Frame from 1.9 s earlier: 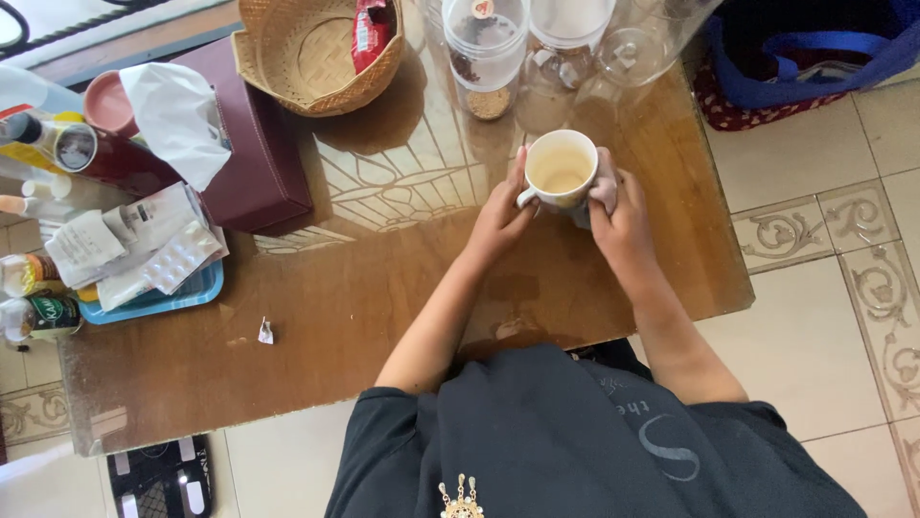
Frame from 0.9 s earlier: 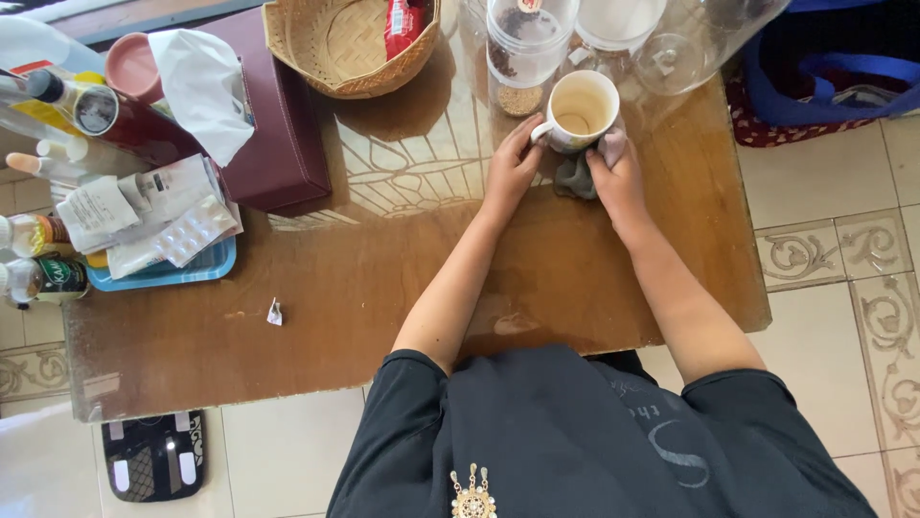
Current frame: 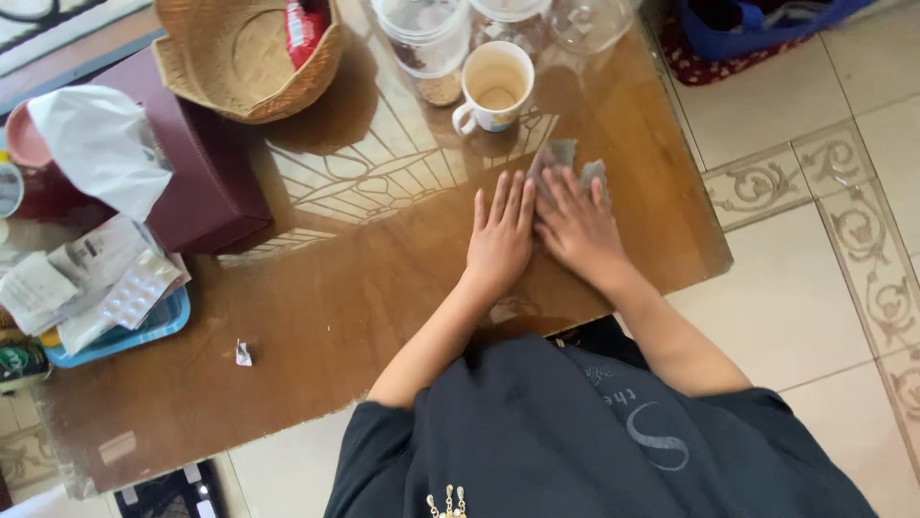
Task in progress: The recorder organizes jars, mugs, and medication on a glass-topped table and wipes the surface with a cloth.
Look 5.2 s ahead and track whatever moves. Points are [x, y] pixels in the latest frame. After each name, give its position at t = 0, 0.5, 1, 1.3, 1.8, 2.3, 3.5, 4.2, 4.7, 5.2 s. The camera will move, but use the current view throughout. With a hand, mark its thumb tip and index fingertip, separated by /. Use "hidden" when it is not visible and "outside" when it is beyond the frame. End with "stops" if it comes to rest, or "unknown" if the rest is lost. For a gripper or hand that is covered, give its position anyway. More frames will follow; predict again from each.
pinkish-grey cloth: [566, 184] [627, 244] [594, 117] [638, 168] [585, 123] [665, 228] [565, 280] [484, 315] [550, 286] [546, 268]
left hand: [527, 229]/[527, 182] [574, 268]/[592, 228] [563, 199]/[558, 160] [591, 240]/[590, 208] [575, 219]/[559, 177] [611, 294]/[617, 256] [553, 319]/[549, 273] [460, 325]/[446, 274] [486, 326]/[475, 319] [512, 277]/[503, 237]
right hand: [537, 232]/[532, 188] [599, 262]/[604, 230] [560, 136]/[563, 93] [609, 179]/[633, 137] [554, 147]/[551, 106] [632, 236]/[667, 196] [560, 293]/[552, 256] [502, 303]/[482, 297] [629, 264]/[622, 269] [565, 265]/[568, 227]

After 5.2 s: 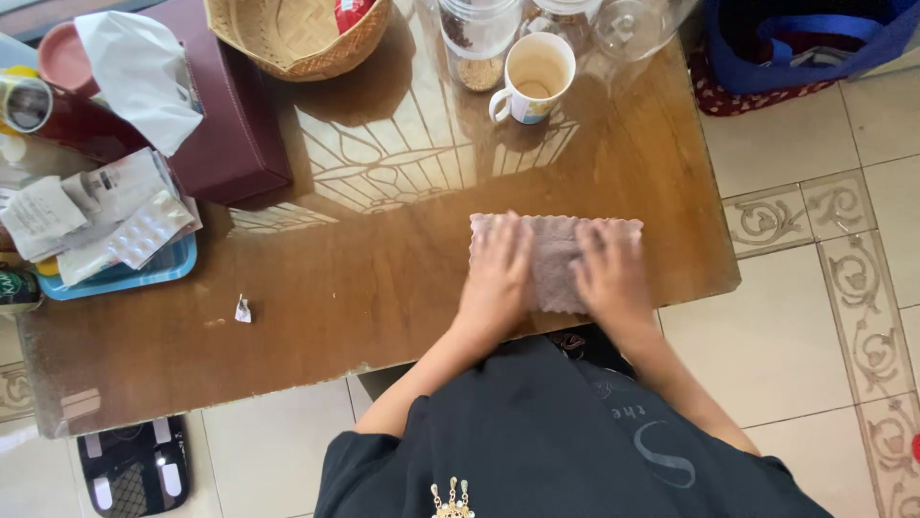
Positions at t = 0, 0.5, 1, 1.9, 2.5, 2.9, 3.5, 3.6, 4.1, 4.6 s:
pinkish-grey cloth: [555, 262] [560, 153] [462, 220] [397, 108] [382, 133] [391, 233] [420, 303] [422, 270] [518, 264] [554, 280]
left hand: [520, 266]/[517, 224] [559, 196]/[544, 149] [455, 254]/[443, 212] [403, 135]/[377, 100] [389, 162]/[355, 126] [404, 274]/[371, 236] [435, 337]/[400, 299] [442, 311]/[408, 271] [517, 307]/[501, 258] [540, 318]/[535, 268]
right hand: [573, 263]/[581, 225] [561, 164]/[588, 105] [470, 237]/[474, 184] [400, 120]/[403, 68] [387, 148]/[386, 90] [404, 249]/[389, 193] [436, 322]/[423, 266] [437, 291]/[427, 232] [521, 285]/[533, 225] [549, 298]/[573, 242]

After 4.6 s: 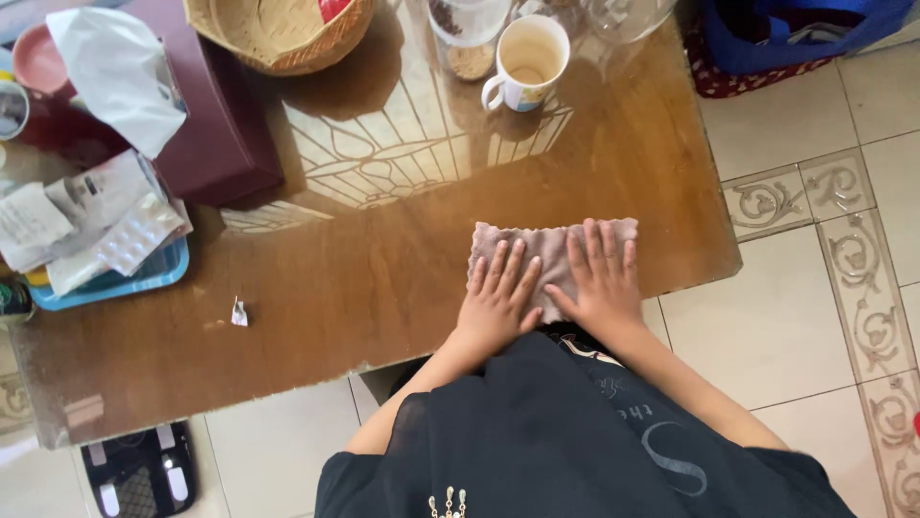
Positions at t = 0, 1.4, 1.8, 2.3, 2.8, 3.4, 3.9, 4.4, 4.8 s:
pinkish-grey cloth: [553, 269] [585, 149] [632, 172] [627, 257] [552, 252] [518, 211] [441, 208] [399, 108] [389, 144]
left hand: [539, 308]/[534, 258] [587, 209]/[572, 152] [616, 213]/[617, 156] [604, 299]/[615, 244] [539, 305]/[532, 251] [517, 262]/[497, 207] [455, 260]/[424, 210] [411, 146]/[374, 97] [404, 183]/[364, 140]
right hand: [548, 288]/[572, 231] [586, 165]/[609, 96] [632, 188]/[668, 130] [611, 268]/[664, 222] [545, 274]/[574, 211] [518, 233]/[535, 165] [452, 232]/[451, 163] [398, 126]/[410, 60] [392, 160]/[398, 94]

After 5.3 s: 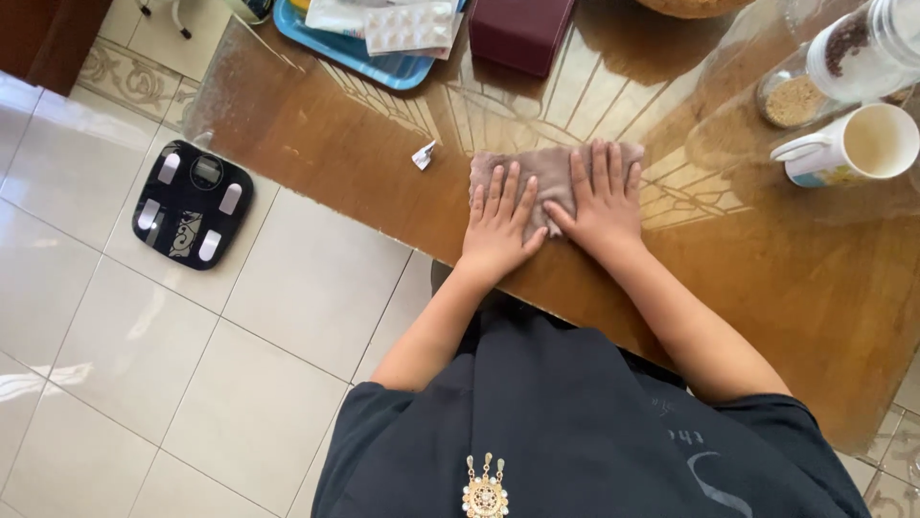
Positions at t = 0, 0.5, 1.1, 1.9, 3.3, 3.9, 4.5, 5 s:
pinkish-grey cloth: [555, 187] [530, 219] [530, 228] stops
small crumpled foil wrapper: [424, 155] [424, 155] [425, 159] hidden hidden [395, 103] [386, 59] [378, 58]
left hand: [543, 232]/[531, 177] [510, 258]/[503, 210] [421, 167]/[417, 159] [394, 97]/[363, 68] [392, 115]/[394, 108] [396, 103]/[399, 105] [372, 65]/[371, 53] [371, 61]/[367, 47]
right hand: [546, 211]/[577, 153] [527, 242]/[549, 178] [436, 164]/[425, 142] [407, 90]/[407, 44] [414, 130]/[403, 101] [402, 93]/[405, 92] [389, 65]/[394, 50] [392, 66]/[387, 54]

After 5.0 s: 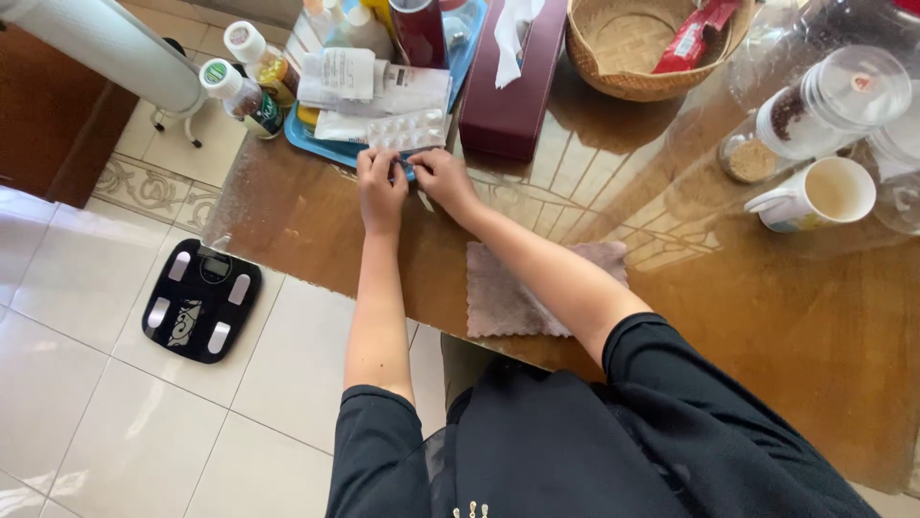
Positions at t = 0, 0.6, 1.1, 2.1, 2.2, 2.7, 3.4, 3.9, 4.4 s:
pinkish-grey cloth: [540, 289] [540, 289] [540, 289] [540, 289] [540, 289] [540, 289] [540, 289] [551, 306] [644, 303]
maroon tissue box: [513, 72] [513, 72] [513, 72] [513, 72] [528, 78] [534, 56] [540, 80] stops
left hand: [397, 164]/[394, 154] [457, 177]/[453, 161] [635, 70]/[584, 71] [488, 160]/[452, 158] [488, 151]/[448, 151] [513, 124]/[471, 124] [536, 128]/[489, 125] [546, 320]/[531, 274] [622, 321]/[622, 269]
right hand: [415, 166]/[410, 156] [487, 176]/[484, 168] [718, 64]/[684, 79] [530, 167]/[571, 119] [513, 172]/[556, 120] [519, 139]/[552, 108] [543, 142]/[569, 102] [569, 327]/[563, 286] [651, 334]/[654, 293]

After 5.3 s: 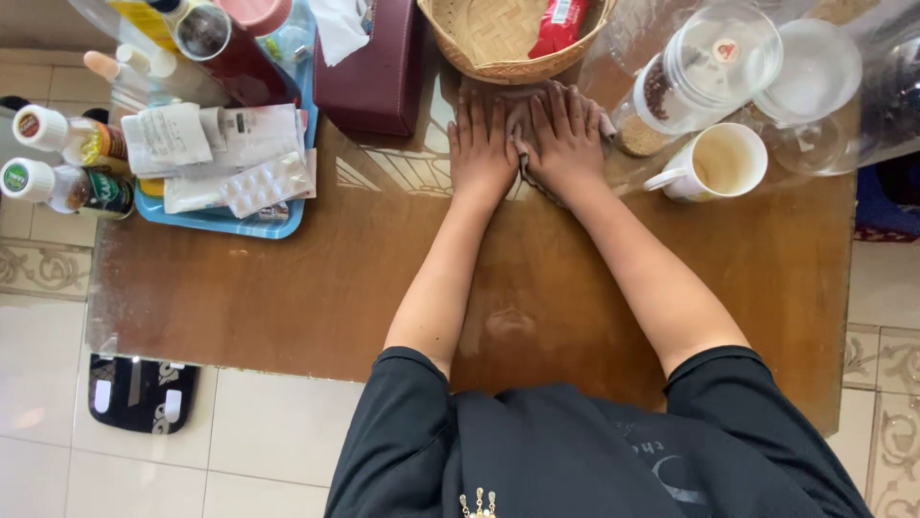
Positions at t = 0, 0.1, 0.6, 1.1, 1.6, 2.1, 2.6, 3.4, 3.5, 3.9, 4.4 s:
pinkish-grey cloth: [526, 132] [518, 132] [481, 171] [427, 226] [395, 263] [415, 326] [457, 262] [519, 118] [523, 122] [543, 273] [521, 300]
left hand: [513, 137]/[497, 97] [504, 135]/[486, 96] [470, 197]/[446, 156] [432, 256]/[405, 215] [412, 291]/[366, 258] [423, 328]/[389, 292] [456, 273]/[429, 228] [512, 142]/[485, 92] [513, 151]/[487, 99] [527, 299]/[506, 251] [510, 332]/[490, 283]
right hand: [522, 144]/[538, 96] [516, 141]/[526, 96] [480, 193]/[480, 143] [435, 247]/[424, 201] [415, 279]/[400, 232] [436, 344]/[416, 302] [477, 274]/[464, 235] [531, 133]/[551, 79] [534, 147]/[555, 92] [555, 299]/[571, 247] [528, 336]/[526, 287]

